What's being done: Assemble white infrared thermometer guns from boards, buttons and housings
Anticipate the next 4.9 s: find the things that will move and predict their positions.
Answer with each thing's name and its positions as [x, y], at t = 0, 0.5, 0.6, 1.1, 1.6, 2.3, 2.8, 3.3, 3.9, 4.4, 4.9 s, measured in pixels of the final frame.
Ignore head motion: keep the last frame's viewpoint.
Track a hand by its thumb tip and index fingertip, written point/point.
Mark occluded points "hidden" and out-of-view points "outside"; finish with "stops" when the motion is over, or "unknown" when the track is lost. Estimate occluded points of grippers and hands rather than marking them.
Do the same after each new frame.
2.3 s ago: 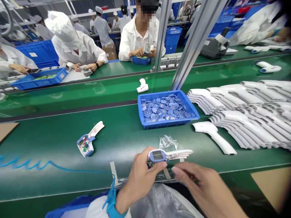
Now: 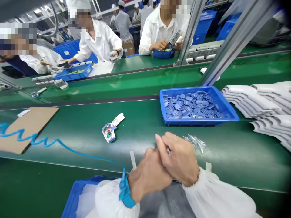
white and blue thermometer body: [168, 150] [172, 153] [173, 153] [176, 156] [152, 138] [154, 127] [162, 133] [166, 145] [159, 139] [127, 75] [127, 75]
white housing half shell: hidden hidden hidden [175, 157] [154, 141] [155, 132] [163, 138] [168, 151] [159, 147] hidden hidden
left hand: [169, 163]/[173, 162] [180, 168]/[181, 156] [180, 166]/[180, 155] [179, 164]/[173, 156] [145, 144]/[146, 138] [160, 132]/[160, 126] [164, 139]/[162, 138] [159, 131]/[155, 142] [150, 120]/[146, 131] [116, 82]/[114, 88] [111, 121]/[102, 121]
right hand: [157, 137]/[166, 152] [173, 137]/[185, 159] [179, 138]/[190, 163] [174, 134]/[177, 150] [164, 109]/[166, 105] [164, 121]/[161, 120] [168, 137]/[165, 133] [164, 147]/[161, 146] [157, 145]/[155, 146] unknown

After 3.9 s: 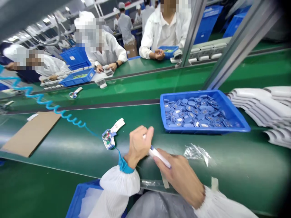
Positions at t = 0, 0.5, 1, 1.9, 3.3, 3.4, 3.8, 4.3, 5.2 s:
white and blue thermometer body: [157, 155] [185, 83] stops
white and blue thermometer body: [111, 134] [111, 134] [112, 135] [158, 165] [167, 159] [165, 159] [163, 156] [178, 161] [162, 168]
white housing half shell: hidden hidden hidden outside [203, 164] [194, 165] [174, 162] [177, 166] [160, 172]
left hand: [150, 129]/[146, 141] [116, 88]/[115, 94] [111, 128]/[103, 128] [166, 173]/[163, 168] [159, 145]/[169, 154] [157, 144]/[168, 153] [174, 166]/[172, 155] [171, 168]/[167, 149] [173, 185]/[176, 171]

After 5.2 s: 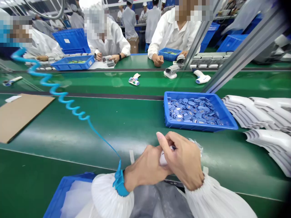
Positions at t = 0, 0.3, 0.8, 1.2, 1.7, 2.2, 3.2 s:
white and blue thermometer body: [165, 156] [166, 156] [158, 142] [149, 136] [154, 139] [143, 140] [170, 137]
white and blue thermometer body: [135, 80] [135, 80] [135, 80] [151, 75] [135, 101] [138, 109] [138, 109]
white housing half shell: [164, 159] [165, 157] [158, 144] [151, 137] [163, 139] [145, 140] [171, 139]
left hand: [175, 169]/[178, 158] [176, 163]/[171, 153] [156, 147]/[149, 145] [150, 143]/[144, 139] [151, 141]/[152, 141] [150, 131]/[144, 135] [172, 140]/[170, 142]
right hand: [159, 134]/[171, 152] [166, 129]/[173, 148] [159, 98]/[165, 112] [149, 82]/[151, 79] [135, 110]/[138, 105] [186, 107]/[188, 105] [177, 137]/[169, 131]

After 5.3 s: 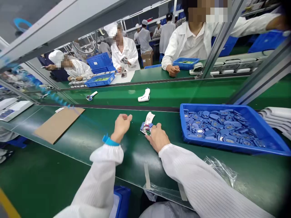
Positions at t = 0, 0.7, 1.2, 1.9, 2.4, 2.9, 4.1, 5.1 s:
white and blue thermometer body: [147, 125] [185, 173] [178, 159] [198, 176] [203, 174] [193, 170] [193, 181] [209, 194]
white housing half shell: hidden hidden outside outside outside [247, 176] [191, 184] [205, 196]
right hand: [147, 134]/[151, 131] [194, 173]/[190, 177] [248, 180]/[252, 177] [201, 177]/[189, 168] outside [252, 194]/[252, 181] [187, 157]/[198, 177] [208, 164]/[224, 192]

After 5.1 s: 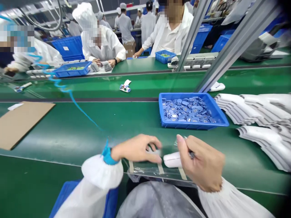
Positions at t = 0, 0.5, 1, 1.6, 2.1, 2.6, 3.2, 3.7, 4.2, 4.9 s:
white and blue thermometer body: [176, 159] [183, 160] [190, 160] hidden hidden [179, 148] [179, 151] [179, 154] [148, 141] [160, 140]
white and blue thermometer body: [126, 87] [136, 84] [127, 107] [119, 124] stops
white housing half shell: [174, 162] [183, 160] [193, 157] hidden hidden hidden hidden [179, 157] [150, 140] [162, 139]
left hand: [162, 156]/[162, 146] [138, 85]/[134, 85] [125, 110]/[123, 108] [181, 167]/[185, 164] [186, 167]/[189, 162] [183, 163]/[184, 147] [194, 165]/[196, 166] [181, 160]/[180, 152] [157, 139]/[153, 135] [171, 138]/[169, 137]

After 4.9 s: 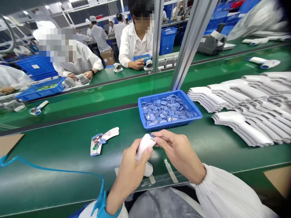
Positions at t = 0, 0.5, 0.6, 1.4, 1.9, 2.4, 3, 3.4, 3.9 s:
white and blue thermometer body: [145, 148] [147, 150] [147, 149] [159, 168] [148, 168] [161, 167] [150, 171] [103, 109] [114, 94]
white and blue thermometer body: [38, 108] [38, 108] [38, 108] [38, 108] [38, 108] [38, 108] [38, 108] [38, 108] [89, 95]
white housing half shell: [145, 148] [147, 152] [147, 151] [161, 170] [150, 171] [160, 169] [150, 173] [103, 109] [114, 94]
small blue plastic cap: [153, 137] [158, 143] [158, 143] hidden hidden hidden hidden hidden hidden
left hand: [151, 147]/[151, 145] [154, 152]/[155, 145] [153, 153]/[154, 143] [149, 149]/[145, 163] [136, 136]/[138, 153] [167, 180]/[157, 161] [146, 155]/[143, 166] [94, 103]/[96, 113] [98, 99]/[94, 98]
right hand: [155, 138]/[149, 137] [159, 144]/[155, 139] [160, 144]/[155, 137] [153, 170]/[150, 167] [146, 173]/[148, 176] [163, 179]/[163, 185] [143, 174]/[154, 186] [156, 162]/[153, 150] unknown

